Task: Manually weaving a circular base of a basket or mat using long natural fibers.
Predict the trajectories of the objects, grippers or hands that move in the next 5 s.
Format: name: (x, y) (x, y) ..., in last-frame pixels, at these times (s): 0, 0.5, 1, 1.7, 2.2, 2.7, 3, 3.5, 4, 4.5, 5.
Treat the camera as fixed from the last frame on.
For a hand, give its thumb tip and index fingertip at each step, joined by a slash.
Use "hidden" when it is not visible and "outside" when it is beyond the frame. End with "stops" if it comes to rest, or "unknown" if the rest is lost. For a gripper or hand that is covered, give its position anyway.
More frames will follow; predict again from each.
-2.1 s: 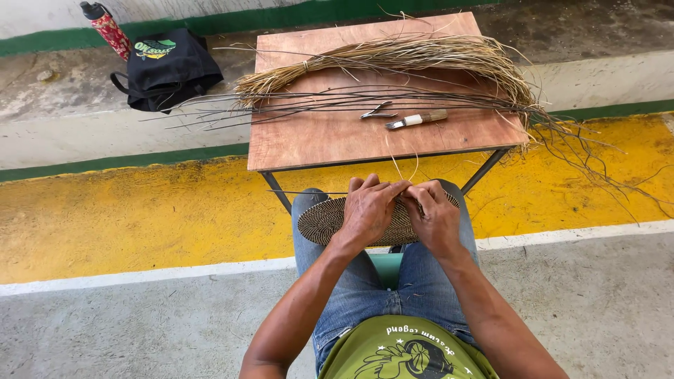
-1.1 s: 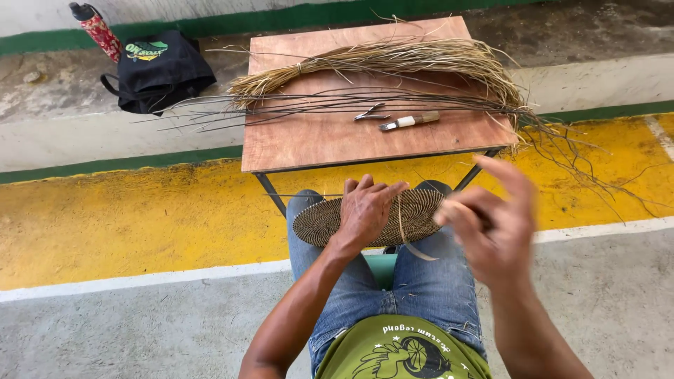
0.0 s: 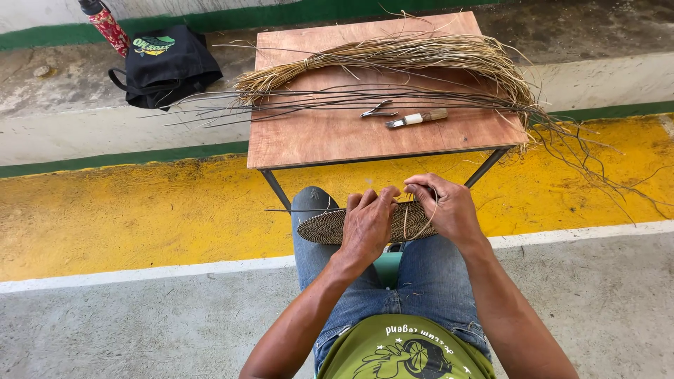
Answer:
light weaving fiber strand: (419, 234) (421, 232) (414, 219) (417, 221) (413, 220) (412, 204) (418, 173) (412, 164) (393, 146) (411, 172) (409, 168)
wooden-handled awl: (430, 193) (432, 195) hidden hidden hidden (433, 207) (428, 195) (420, 176) (412, 158) (415, 184) (419, 213)
left hand: (397, 205)/(399, 192) (400, 206)/(399, 199) (402, 202)/(398, 199) (402, 205)/(398, 202) (402, 206)/(399, 202) (404, 197)/(401, 194) (402, 197)/(399, 194) (402, 202)/(398, 202) (394, 208)/(409, 196) (395, 199)/(405, 185) (395, 190)/(403, 178)
right hand: (411, 187)/(408, 179) (408, 192)/(404, 191) (410, 189)/(408, 191) (410, 193)/(405, 196) (406, 194)/(403, 197) (423, 204)/(425, 191) (406, 209)/(406, 205) (409, 189)/(412, 183) (396, 162)/(395, 161) (402, 201)/(404, 193) (402, 205)/(407, 196)

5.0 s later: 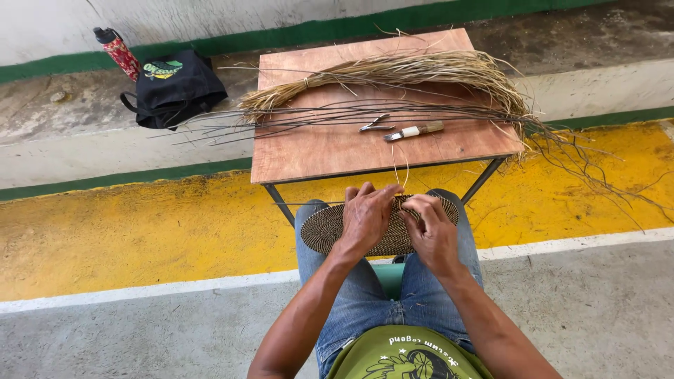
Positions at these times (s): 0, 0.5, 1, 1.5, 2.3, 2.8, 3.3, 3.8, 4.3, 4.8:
light weaving fiber strand: (405, 177) (396, 209) (417, 245) (406, 219) (416, 230) (416, 230) (412, 216) (413, 217) (422, 218) (418, 209)
wooden-handled awl: (417, 220) hidden hidden hidden (429, 189) (430, 187) (419, 193) hidden hidden hidden
left hand: (393, 199)/(400, 187) (392, 196)/(400, 183) (391, 192)/(397, 186) (388, 202)/(388, 194) (390, 212)/(387, 207) (389, 210)/(387, 207) (390, 210)/(388, 206) (390, 207)/(387, 203) (371, 219)/(369, 213) (383, 210)/(365, 205)
right hand: (400, 213)/(405, 204) (391, 243)/(387, 232) (444, 294)/(445, 293) (412, 185)/(410, 176) (412, 185)/(411, 182) (411, 185)/(413, 180) (400, 197)/(402, 188) (404, 191)/(401, 178) (420, 215)/(408, 207) (417, 211)/(406, 203)

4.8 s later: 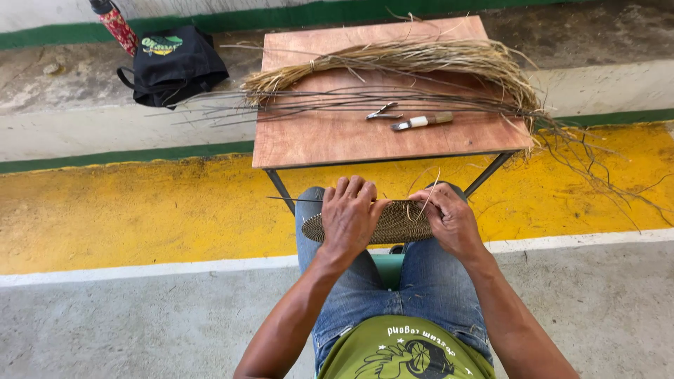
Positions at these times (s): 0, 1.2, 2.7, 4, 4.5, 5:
light weaving fiber strand: (425, 203) (427, 167) (408, 173) (422, 231) (407, 219) (422, 207)
left hand: (390, 202)/(372, 196) (397, 206)/(393, 204) (392, 197)/(404, 181) (390, 208)/(391, 199) stops
right hand: (424, 205)/(413, 196) (410, 195)/(415, 192) (405, 198)/(406, 193) (413, 189)/(412, 185) (404, 195)/(402, 194) (413, 204)/(411, 195)

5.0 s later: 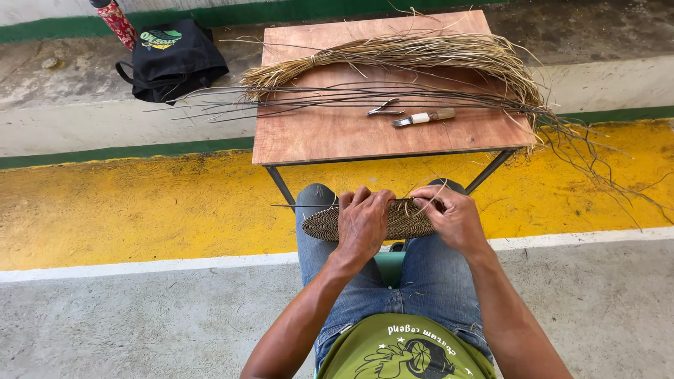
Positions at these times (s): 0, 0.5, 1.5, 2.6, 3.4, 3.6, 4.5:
light weaving fiber strand: (424, 205) (427, 173) (415, 176) (396, 199) (410, 214) (412, 215) (410, 206)
wooden-handled awl: (437, 204) (434, 208) (428, 215) (420, 188) (429, 188) (429, 190) (422, 192)
left hand: (392, 203)/(392, 197) (393, 201)/(392, 197) (389, 194)/(403, 181) (386, 213)/(406, 193) (393, 209)/(391, 207) (394, 209)/(391, 206) (393, 208)/(395, 201)
right hand: (415, 202)/(412, 193) (406, 190)/(407, 185) (411, 206)/(414, 197) (399, 184)/(397, 175) (406, 190)/(407, 183) (406, 191)/(407, 183) (402, 195)/(401, 180)

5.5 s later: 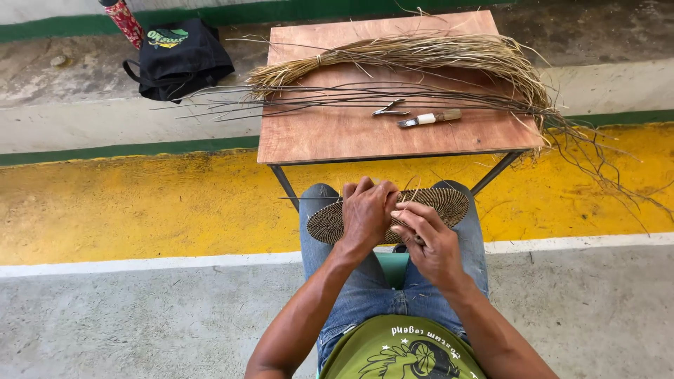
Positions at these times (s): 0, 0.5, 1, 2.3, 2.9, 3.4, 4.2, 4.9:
light weaving fiber strand: (413, 197) (420, 170) (410, 180) (407, 206) (419, 217) (416, 211) (405, 187) (406, 171)
wooden-handled awl: (417, 238) (431, 198) (438, 182) (430, 187) (431, 191) (431, 188) (432, 199) (433, 166)
left hand: (399, 194)/(394, 194) (401, 200)/(394, 201) (386, 201)/(407, 187) (390, 208)/(403, 186) (396, 206)/(399, 193) (393, 207)/(395, 199) (394, 199)/(391, 199) (390, 199)/(407, 187)
right hand: (394, 227)/(397, 213) (410, 187)/(410, 184) (423, 171)/(425, 162) (408, 181)/(406, 175) (407, 195)/(406, 189) (406, 189)/(404, 189) (412, 189)/(416, 184) (414, 158)/(418, 152)

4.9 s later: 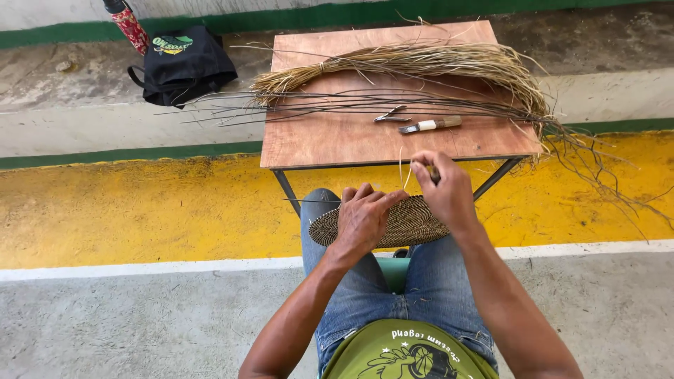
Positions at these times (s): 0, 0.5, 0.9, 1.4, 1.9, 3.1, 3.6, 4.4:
light weaving fiber strand: (406, 178) (402, 176) (397, 202) (414, 231) (404, 215) (399, 198) (404, 173) (402, 180)
wooden-handled awl: (433, 173) (419, 224) (427, 228) (491, 210) (434, 199) (431, 202) (427, 207) (420, 216)
left hand: (391, 206)/(407, 194) (390, 197)/(400, 184) (391, 194)/(401, 182) (391, 196)/(390, 193) (390, 209)/(387, 200) (386, 197)/(381, 195) stops
right hand: (415, 165)/(418, 159) (402, 208)/(400, 200) (403, 219)/(405, 212) (463, 189)/(470, 180) (411, 189)/(412, 183) (413, 193)/(417, 178) (395, 201)/(397, 195) (403, 206)/(400, 200)

